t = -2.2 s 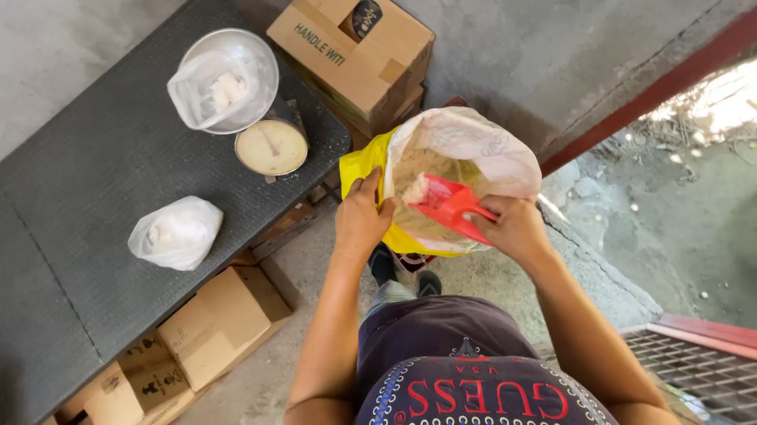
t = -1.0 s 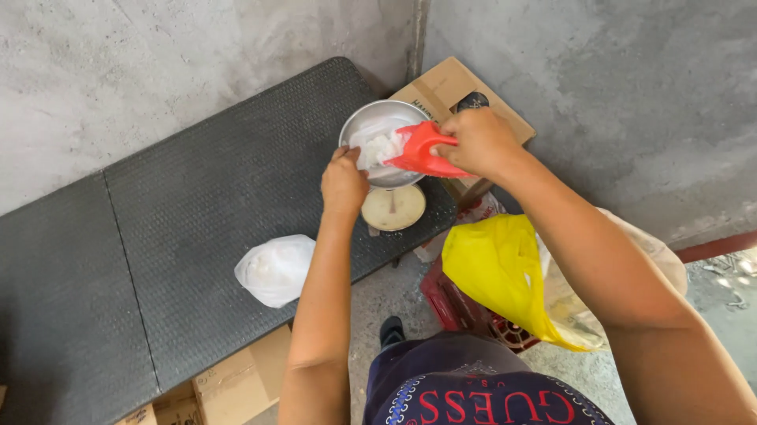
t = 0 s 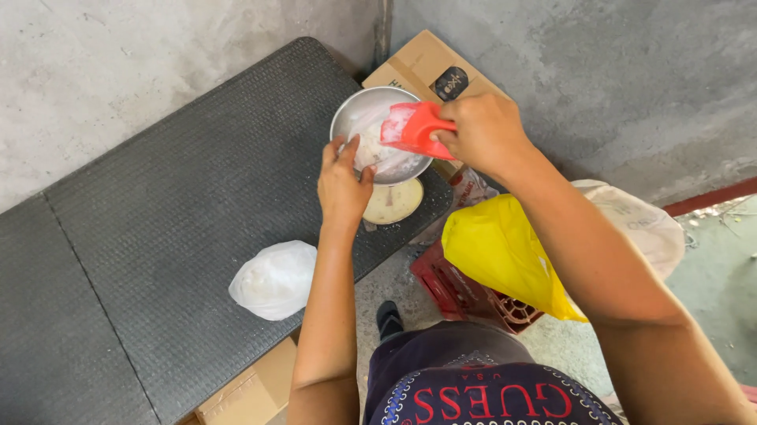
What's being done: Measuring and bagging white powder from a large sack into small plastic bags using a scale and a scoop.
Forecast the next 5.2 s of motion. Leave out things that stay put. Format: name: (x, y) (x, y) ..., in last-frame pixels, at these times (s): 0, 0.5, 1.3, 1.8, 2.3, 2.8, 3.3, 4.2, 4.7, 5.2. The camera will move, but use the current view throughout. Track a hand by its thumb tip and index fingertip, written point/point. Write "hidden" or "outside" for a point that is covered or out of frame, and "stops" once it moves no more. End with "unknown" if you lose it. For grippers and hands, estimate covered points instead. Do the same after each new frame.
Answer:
red plastic scoop: (418, 129) (543, 167) (627, 306) (557, 266) (569, 274) (574, 288) (558, 272) (694, 290) (498, 159) (382, 133)
yellow sack with white lining: (544, 254) (544, 254) (560, 261) (564, 264) (559, 261) (546, 261) (547, 260) (533, 266) stops
left hand: (370, 171)/(354, 137) (452, 186)/(444, 160) (575, 282)/(570, 278) (597, 307)/(584, 286) (602, 316)/(586, 288) (595, 326)/(587, 290) (598, 325)/(590, 290) (556, 271)/(554, 247) (376, 185)/(372, 159) (354, 165)/(354, 132)
right hand: (438, 140)/(440, 119) (580, 183)/(589, 180) (643, 313)/(649, 307) (569, 280)/(572, 278) (581, 281)/(587, 279) (584, 299)/(592, 297) (570, 286)/(577, 282) (750, 300)/(741, 287) (520, 163)/(528, 148) (404, 129)/(404, 126)

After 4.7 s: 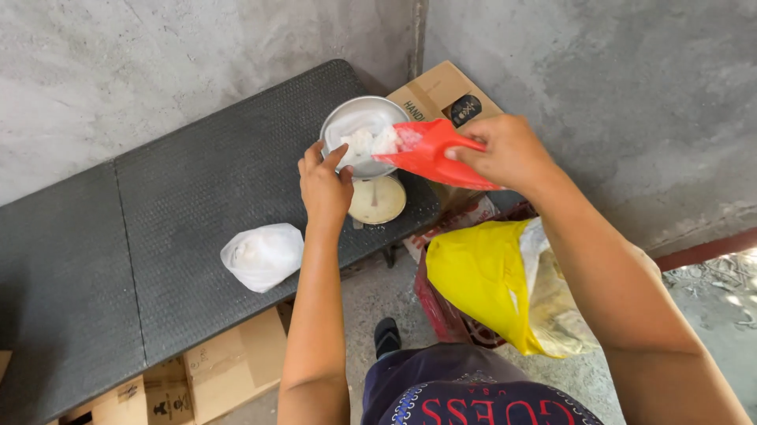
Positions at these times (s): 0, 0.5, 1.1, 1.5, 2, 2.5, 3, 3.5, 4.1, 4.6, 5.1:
red plastic scoop: (435, 151) (365, 132) (389, 117) (475, 167) (634, 323) (526, 296) (505, 294) (548, 294) (535, 310) (536, 308) (517, 295)
left hand: (347, 169)/(344, 147) (345, 158)/(347, 132) (348, 150)/(339, 122) (405, 177)/(398, 156) (554, 272)/(530, 250) (546, 295)/(533, 279) (520, 301)/(515, 281) (526, 306)/(517, 282) (529, 304)/(520, 279) (524, 301)/(517, 276) (528, 294)/(519, 272)
right hand: (451, 155)/(465, 145) (382, 129)/(383, 128) (409, 128)/(415, 113) (503, 180)/(514, 174) (667, 335)/(674, 330) (535, 310)/(544, 314) (515, 318)/(518, 319) (561, 308)/(572, 308) (543, 326)/(551, 328) (544, 323)/(553, 325) (526, 316)/(532, 316)

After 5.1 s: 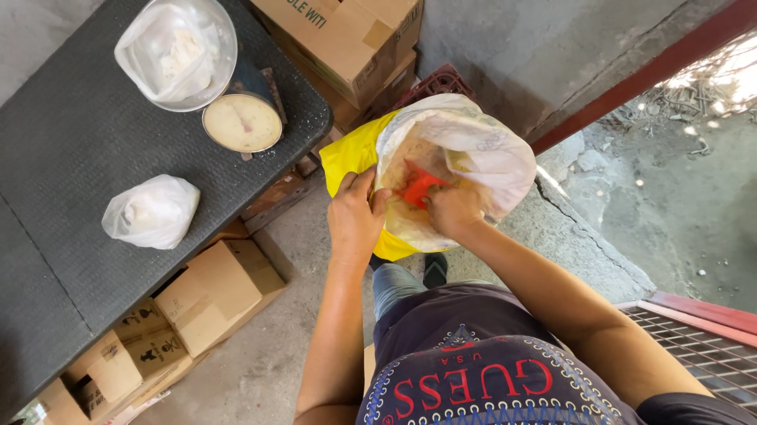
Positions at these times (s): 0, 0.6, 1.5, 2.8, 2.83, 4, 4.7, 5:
red plastic scoop: (418, 187) (431, 193) (433, 161) (129, 17) (130, 17) (445, 190) (428, 176) (423, 172)
left hand: (387, 190)/(374, 167) (395, 195)/(379, 172) (290, 171)/(274, 153) (150, 73)/(135, 47) (148, 73)/(131, 46) (383, 192)/(372, 166) (373, 186)/(365, 159) (370, 185)/(363, 160)
right hand: (429, 205)/(436, 203) (444, 208)/(453, 206) (486, 164)/(489, 150) (151, 24)/(157, 7) (155, 23)/(160, 2) (457, 204)/(468, 204) (437, 188)/(451, 191) (430, 186)/(441, 187)

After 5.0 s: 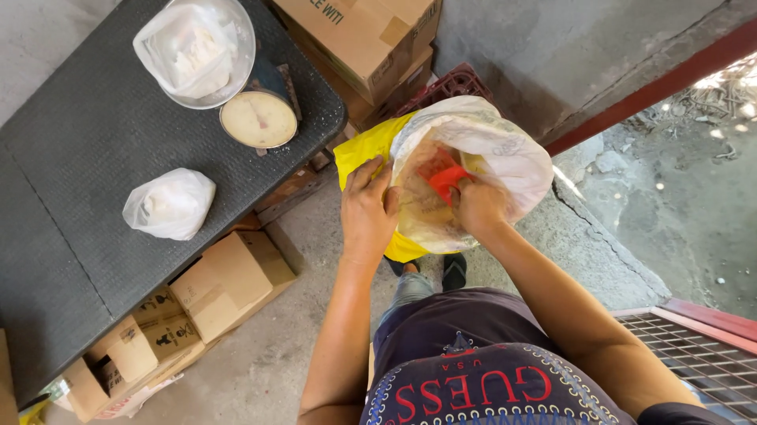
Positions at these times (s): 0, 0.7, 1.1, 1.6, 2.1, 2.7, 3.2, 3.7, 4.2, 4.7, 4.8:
red plastic scoop: (445, 176) (433, 186) (436, 190) (490, 208) (365, 120) (167, 27) (143, 48) (153, 28) (179, 48) (479, 208) (481, 228)
yellow sack with white lining: (445, 174) (445, 173) (443, 170) (448, 169) (436, 174) (436, 174) (436, 174) (436, 174) (436, 174) (430, 166) (430, 168)
left hand: (395, 190)/(389, 165) (395, 188)/(390, 163) (396, 189)/(389, 164) (393, 199)/(381, 174) (219, 144)/(196, 118) (160, 84)/(147, 55) (163, 75)/(158, 46) (159, 73)/(150, 45) (162, 121)/(133, 92) (386, 195)/(360, 171) (390, 193)/(367, 175)
right hand: (452, 191)/(463, 192) (441, 201)/(453, 201) (451, 204)/(461, 204) (530, 222)/(534, 211) (407, 120)/(416, 107) (168, 22)/(189, 2) (154, 39)/(161, 33) (164, 28)/(167, 10) (193, 47)/(217, 27) (510, 209)/(521, 198) (504, 233)/(512, 214)

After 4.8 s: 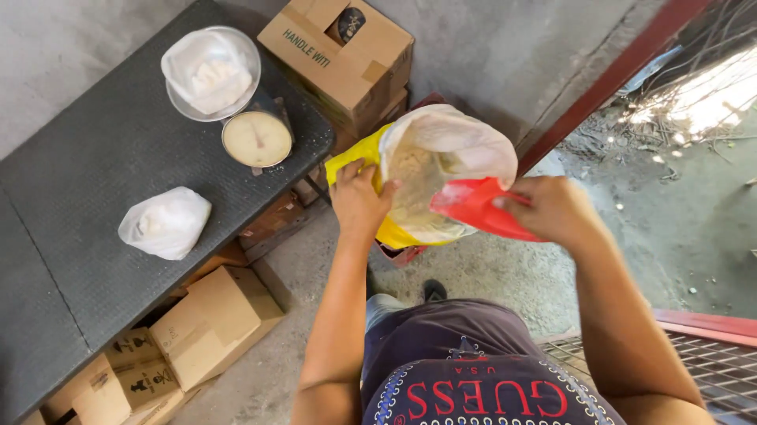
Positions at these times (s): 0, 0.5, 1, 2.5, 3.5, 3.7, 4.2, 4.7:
red plastic scoop: (479, 205) (403, 192) (424, 182) (419, 193) (460, 186) (425, 147) (222, 44) (183, 47)
yellow sack with white lining: (426, 177) (432, 184) (434, 186) (432, 186) (432, 179) (415, 189) stops
left hand: (396, 183)/(375, 168) (383, 193)/(377, 191) (379, 188)/(375, 186) (379, 180)/(374, 178) (359, 170)/(350, 159) (304, 150)/(292, 134) (184, 97)/(163, 74) (195, 95)/(179, 71)
right hand: (500, 206)/(504, 191) (417, 202)/(426, 201) (437, 204)/(442, 203) (426, 201)/(437, 200) (495, 188)/(498, 179) (465, 145)/(469, 133) (236, 38)/(251, 23) (205, 49)/(205, 43)

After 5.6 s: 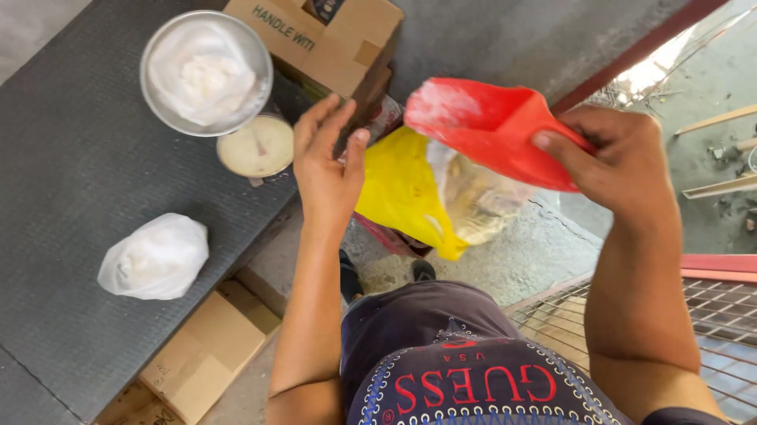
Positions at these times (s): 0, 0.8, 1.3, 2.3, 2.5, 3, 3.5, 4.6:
red plastic scoop: (494, 130) (487, 188) (471, 181) (490, 191) (524, 191) (506, 130) (253, 55) (171, 38)
yellow sack with white lining: (438, 195) (446, 179) (446, 184) (448, 176) (451, 168) (439, 177) stops
left hand: (360, 133)/(351, 104) (456, 174)/(451, 156) (453, 169)/(451, 158) (460, 169)/(454, 154) (453, 174)/(446, 160) (343, 160)/(332, 142) (185, 116)/(151, 82) (165, 103)/(145, 69)
right hand: (540, 138)/(550, 135) (498, 197)/(505, 198) (482, 192)/(490, 193) (513, 197)/(516, 193) (556, 197)/(558, 189) (560, 129)/(564, 116) (275, 40)/(286, 25) (186, 36)/(195, 16)

